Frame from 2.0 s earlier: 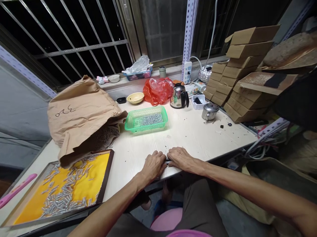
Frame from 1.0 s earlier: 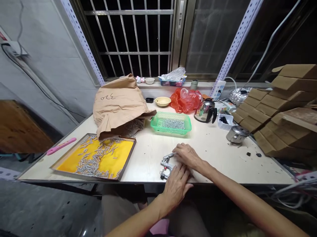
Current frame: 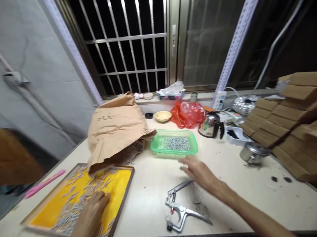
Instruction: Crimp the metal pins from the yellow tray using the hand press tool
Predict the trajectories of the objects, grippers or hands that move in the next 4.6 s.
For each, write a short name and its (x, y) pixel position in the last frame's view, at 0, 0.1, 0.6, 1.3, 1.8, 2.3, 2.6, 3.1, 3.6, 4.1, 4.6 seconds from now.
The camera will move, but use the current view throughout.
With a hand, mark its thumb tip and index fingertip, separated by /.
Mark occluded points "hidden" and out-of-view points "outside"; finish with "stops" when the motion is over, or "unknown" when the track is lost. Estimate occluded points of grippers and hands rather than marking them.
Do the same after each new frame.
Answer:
silver hand press pliers: (181, 208) (183, 208) (182, 204) (185, 204) (185, 204) (186, 205) (188, 207) (187, 207) (194, 204) (191, 192) (185, 191)
small metal pin: hidden hidden (176, 206) (176, 207) (176, 209) (177, 209) (177, 212) (176, 216) hidden hidden hidden
left hand: (106, 200)/(112, 202) (109, 198)/(111, 201) (178, 205)/(173, 210) (179, 210)/(173, 218) (179, 215)/(172, 217) (181, 219)/(172, 218) (184, 220)/(171, 223) (185, 218)/(171, 225) (193, 212)/(194, 194) (190, 197)/(188, 190) (190, 202)/(190, 189)
right hand: (184, 166)/(180, 162) (187, 190)/(182, 187) (197, 212)/(193, 211) (198, 212)/(196, 212) (198, 212)/(196, 212) (198, 212)/(197, 214) (199, 218)/(194, 194) (197, 216)/(195, 194) (200, 217)/(197, 197) (194, 195)/(195, 193) (190, 189)/(192, 183)

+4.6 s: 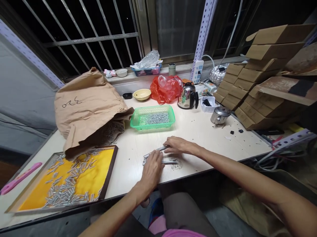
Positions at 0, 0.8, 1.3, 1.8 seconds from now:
silver hand press pliers: (160, 157) (152, 167) (149, 167) (154, 163)
left hand: (164, 164)/(165, 154) (153, 200)/(156, 193) (86, 174)/(90, 177) (141, 166)/(139, 173)
right hand: (165, 154)/(167, 150) (142, 173)/(143, 176) (153, 123)/(150, 119) (169, 163)/(167, 166)

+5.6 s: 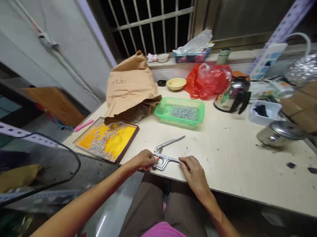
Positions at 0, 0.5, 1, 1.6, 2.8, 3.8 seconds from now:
silver hand press pliers: (165, 157) (165, 156) (164, 157) (164, 156) (174, 158) (162, 158)
left hand: (160, 162)/(153, 166) (161, 160)/(155, 163) (159, 162)/(154, 165) (156, 158)/(154, 164) (171, 161)/(170, 159) (179, 175)/(182, 172)
right hand: (181, 162)/(178, 160) (182, 161)/(177, 159) (172, 166)/(174, 144) (172, 163)/(173, 150) (176, 162)/(177, 162) (176, 143)/(176, 143)

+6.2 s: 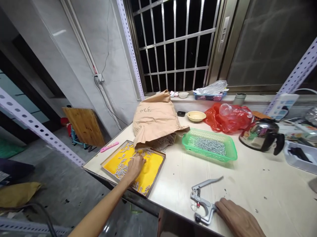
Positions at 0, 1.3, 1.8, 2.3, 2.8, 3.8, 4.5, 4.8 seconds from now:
silver hand press pliers: (208, 203) (198, 191) (196, 191) (196, 192) (195, 193) (205, 189) (209, 197) (204, 190)
left hand: (144, 160)/(142, 162) (202, 194)/(195, 201) (200, 197)/(195, 204) (200, 200)/(195, 205) (202, 200)/(196, 205) (213, 197)/(214, 179) (222, 199)/(216, 195) (220, 206)/(224, 202)
right hand: (222, 215)/(216, 211) (217, 195)/(215, 197) (217, 197)/(215, 197) (215, 203)/(203, 169) (212, 201)/(207, 174) (223, 206)/(220, 185) (220, 199)/(224, 198) (226, 193)/(226, 193)

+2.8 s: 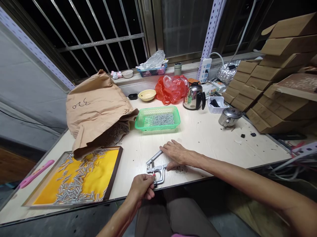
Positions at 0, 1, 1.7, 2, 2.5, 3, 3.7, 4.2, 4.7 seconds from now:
silver hand press pliers: (159, 168) (166, 160) (170, 164) (165, 162) (161, 172) (159, 173) (162, 175) (162, 175) (158, 177)
left hand: (157, 175)/(154, 183) (166, 167)/(165, 152) (172, 165)/(169, 164) (171, 171)/(174, 166) (177, 198)/(180, 190) (80, 195)/(85, 193) (76, 194)/(80, 195) (82, 189)/(82, 189) (89, 185)/(89, 187)
right hand: (166, 170)/(161, 150) (173, 170)/(170, 154) (172, 165)/(174, 163) (174, 158)/(175, 158) (156, 173)/(157, 174) (145, 171)/(142, 173) (166, 130)/(164, 121) unknown

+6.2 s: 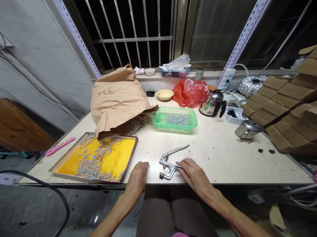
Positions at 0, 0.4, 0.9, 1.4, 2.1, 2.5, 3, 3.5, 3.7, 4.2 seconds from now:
silver hand press pliers: (171, 165) (173, 164) (174, 163) (176, 163) (175, 164) (181, 161) (182, 162) (181, 158) (177, 157) (170, 164)
small metal pin: (157, 170) (162, 167) (165, 167) (166, 168) (164, 170) hidden hidden hidden hidden hidden
left hand: (148, 169)/(151, 168) (164, 164)/(160, 167) (170, 166)/(162, 172) (171, 168)/(161, 174) (167, 167)/(161, 172) (178, 168)/(181, 156) (179, 166)/(180, 162) (179, 164)/(181, 155) (180, 165)/(183, 157) (192, 188)/(196, 176)
right hand: (180, 167)/(175, 164) (185, 168)/(181, 168) (185, 167)/(182, 168) (184, 172)/(182, 149) (185, 169)/(181, 157) (185, 169)/(180, 153) (187, 168)/(182, 163) (183, 163)/(182, 156) (184, 151)/(183, 153) (173, 159)/(173, 162)

